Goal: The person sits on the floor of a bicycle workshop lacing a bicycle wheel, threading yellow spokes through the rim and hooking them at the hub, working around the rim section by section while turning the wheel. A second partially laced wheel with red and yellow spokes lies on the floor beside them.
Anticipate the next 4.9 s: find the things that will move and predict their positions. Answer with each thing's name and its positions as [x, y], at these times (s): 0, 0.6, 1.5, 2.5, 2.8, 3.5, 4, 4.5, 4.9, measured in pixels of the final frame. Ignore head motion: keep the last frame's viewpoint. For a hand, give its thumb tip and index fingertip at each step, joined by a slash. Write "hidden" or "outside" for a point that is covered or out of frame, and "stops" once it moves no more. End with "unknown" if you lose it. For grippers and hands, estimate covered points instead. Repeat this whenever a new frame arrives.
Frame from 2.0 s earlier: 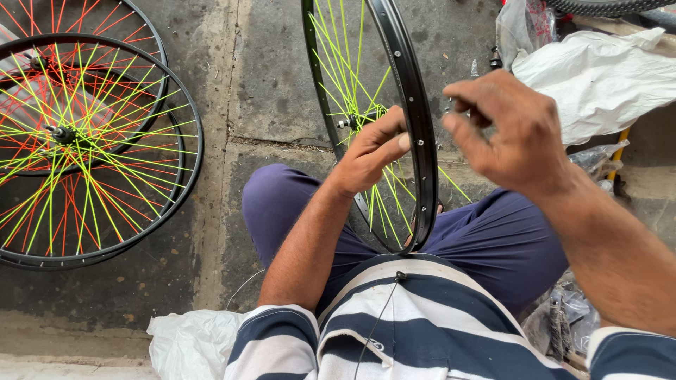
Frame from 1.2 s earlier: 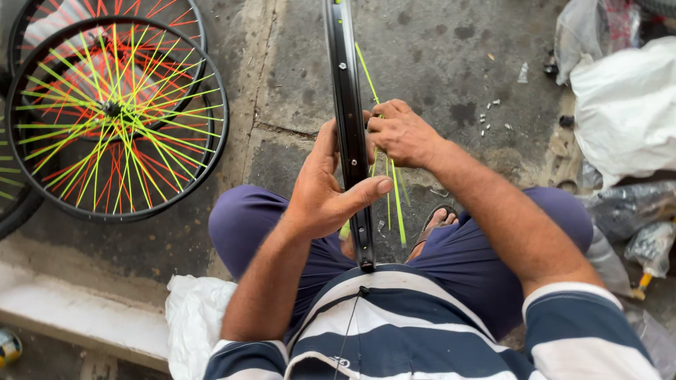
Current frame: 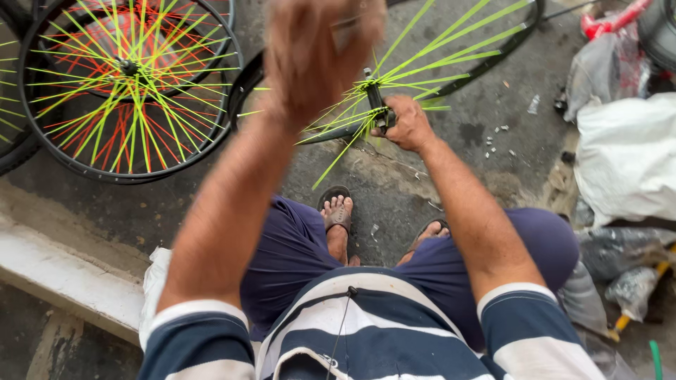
black bicycle wheel with loose neon yellow spokes: [375, 99] [383, 93] [400, 101] [396, 98] [397, 95] [397, 96] [397, 96] stops
right hand: [371, 125]/[377, 98] [390, 111]/[390, 94] [407, 151]/[411, 152] [407, 123]/[410, 122] [394, 95]/[399, 89] [407, 94]/[413, 88] [400, 103]/[404, 96] [380, 124]/[382, 122] [399, 138]/[393, 142]

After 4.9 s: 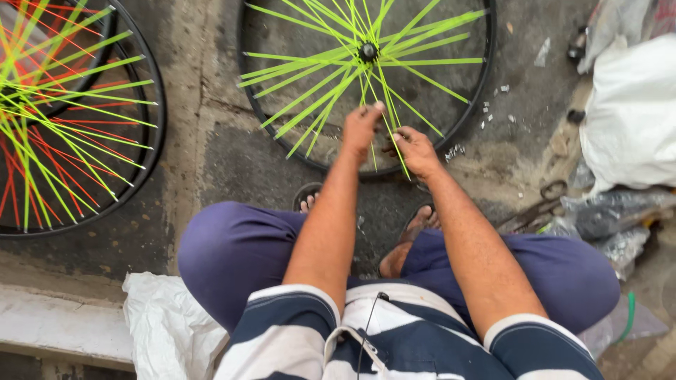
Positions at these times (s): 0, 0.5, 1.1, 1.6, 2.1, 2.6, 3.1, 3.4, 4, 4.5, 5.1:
black bicycle wheel with loose neon yellow spokes: [368, 52] [365, 61] [365, 70] [365, 65] [359, 49] [350, 8] [241, 14] [236, 7] [252, 22] [263, 63] [254, 84]
handful of small silver spoke nipples: [490, 106] [490, 106] [490, 106] [490, 106] [490, 106] [490, 106] [477, 102] [471, 109] [447, 147] hidden hidden
left hand: [389, 92]/[389, 100] [397, 111]/[381, 100] [393, 123]/[379, 115] [397, 119]/[378, 107] [410, 147]/[394, 136] [408, 114]/[405, 109] [250, 177]/[250, 151] [238, 175]/[245, 164] [251, 177]/[259, 161] [263, 189]/[269, 162] [278, 164]/[287, 151]
right hand: [377, 121]/[371, 123] [430, 129]/[449, 126] [441, 134]/[455, 129] [444, 130]/[457, 126] [447, 127]/[463, 123] [517, 85]/[528, 71] [475, 103]/[495, 73] [467, 101]/[478, 77] [421, 158]/[433, 128] [446, 174]/[442, 155] [460, 169]/[460, 163]

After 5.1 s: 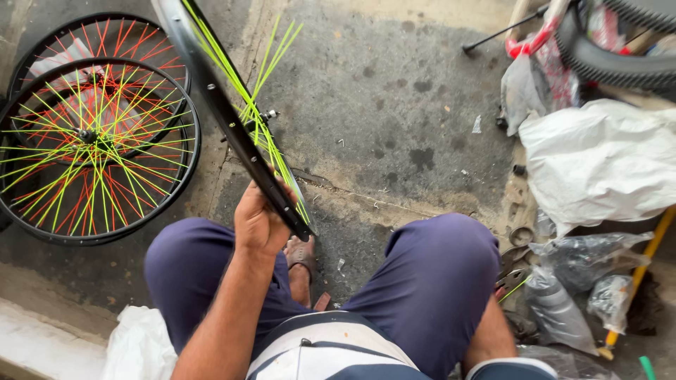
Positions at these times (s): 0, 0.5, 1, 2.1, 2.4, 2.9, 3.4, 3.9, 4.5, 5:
black bicycle wheel with loose neon yellow spokes: [251, 122] [252, 113] [261, 117] [252, 117] [253, 116] [249, 117] [252, 118] [252, 117] [240, 118] [233, 119]
handful of small silver spoke nipples: hidden hidden [434, 194] [343, 149] [357, 180] [374, 215] [375, 209] [360, 175] hidden hidden
left hand: [262, 180]/[270, 173] [280, 142]/[288, 146] [304, 140]/[309, 140] [313, 146]/[317, 138] [308, 145]/[311, 134] [301, 144]/[305, 132] [306, 147]/[310, 135] [304, 145]/[309, 132] [301, 147]/[308, 134] [292, 147]/[299, 134]
right hand: [440, 230]/[441, 225] [523, 214]/[513, 214] [441, 192]/[439, 183] [318, 155]/[335, 142] [343, 159]/[351, 161] [371, 206]/[366, 200] [369, 197]/[375, 195] [360, 171]/[360, 168] [304, 125]/[315, 132] [298, 122]/[311, 131]

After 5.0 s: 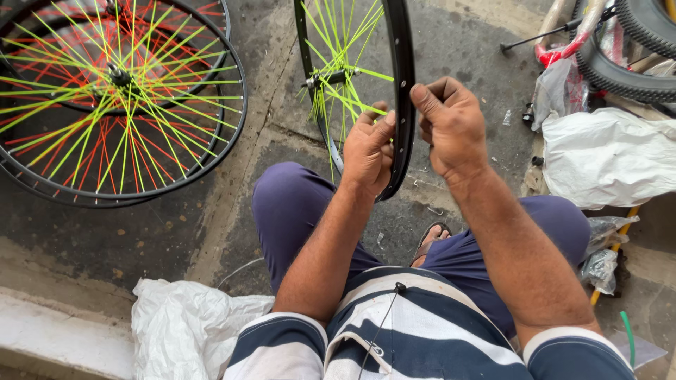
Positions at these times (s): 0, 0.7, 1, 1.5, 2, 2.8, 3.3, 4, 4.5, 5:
black bicycle wheel with loose neon yellow spokes: [332, 78] [342, 68] [351, 84] [349, 84] [350, 84] [346, 81] [346, 82] [345, 81] [386, 99] [383, 92]
left hand: [388, 114]/[383, 103] [399, 126]/[401, 124] [407, 127]/[407, 119] [409, 127]/[409, 118] [408, 126]/[407, 117] [412, 126]/[410, 113] [409, 125]/[405, 112] [405, 130]/[403, 114] [386, 120]/[373, 119] [379, 109]/[368, 114]
right hand: [419, 89]/[424, 99] [434, 53]/[440, 66] [451, 103]/[449, 107] [438, 154]/[438, 146] [422, 140]/[430, 132] [426, 57]/[438, 77] [421, 59]/[432, 76] [416, 60]/[427, 75] [447, 79]/[463, 76] [440, 55]/[458, 54]

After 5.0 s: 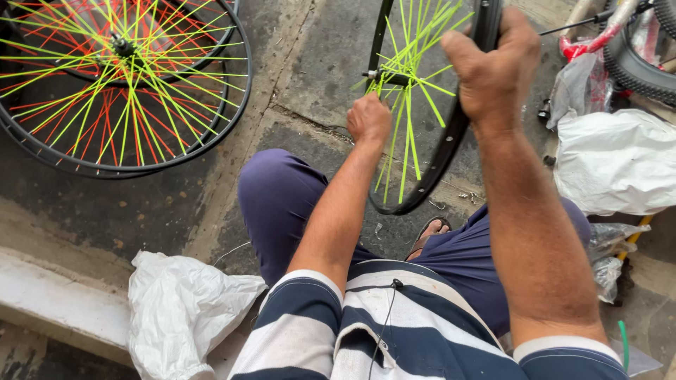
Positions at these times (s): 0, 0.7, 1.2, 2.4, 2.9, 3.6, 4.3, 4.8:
black bicycle wheel with loose neon yellow spokes: [391, 78] [385, 73] [393, 72] [404, 71] stops
handful of small silver spoke nipples: hidden hidden hidden hidden [467, 193] [495, 157] hidden hidden
left hand: [388, 96]/[376, 100] [375, 84]/[367, 85] [403, 126]/[381, 133] [453, 134]/[450, 127] [458, 110]/[453, 107] [459, 110]/[455, 108] [464, 112]/[459, 108] [454, 122]/[449, 107]
right hand: [452, 41]/[472, 41] [447, 36]/[468, 36] [473, 28]/[488, 23] [517, 81]/[505, 77] [478, 180]/[476, 178] [504, 161]/[504, 151] [482, 132]/[495, 121] [480, 151]/[483, 151]

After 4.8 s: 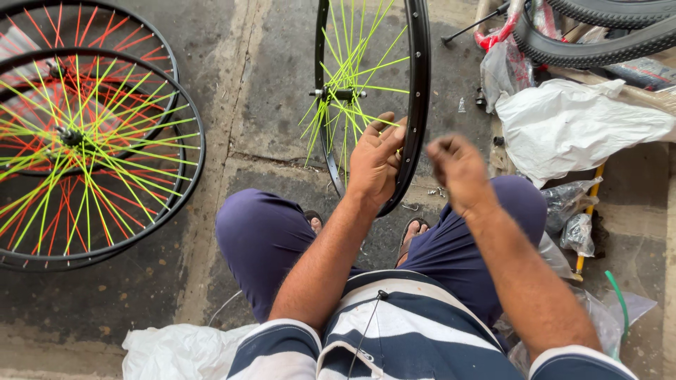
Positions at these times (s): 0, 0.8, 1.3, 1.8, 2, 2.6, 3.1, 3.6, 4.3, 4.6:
handful of small silver spoke nipples: hidden [405, 193] hidden hidden hidden hidden [443, 162] hidden hidden hidden
left hand: [397, 130]/[390, 118] [378, 133]/[374, 121] [384, 131]/[378, 119] [389, 127]/[384, 120] [386, 127]/[371, 121] [405, 140]/[402, 131] [410, 139]/[406, 131] [409, 137]/[405, 130] stops
right hand: [429, 150]/[432, 149] [407, 191]/[401, 183] [415, 181]/[410, 180] [435, 143]/[433, 150] [437, 98]/[438, 115] [458, 74]/[453, 88] [450, 163]/[448, 155] [421, 158]/[425, 148] [404, 53]/[427, 54] [404, 56]/[427, 60]

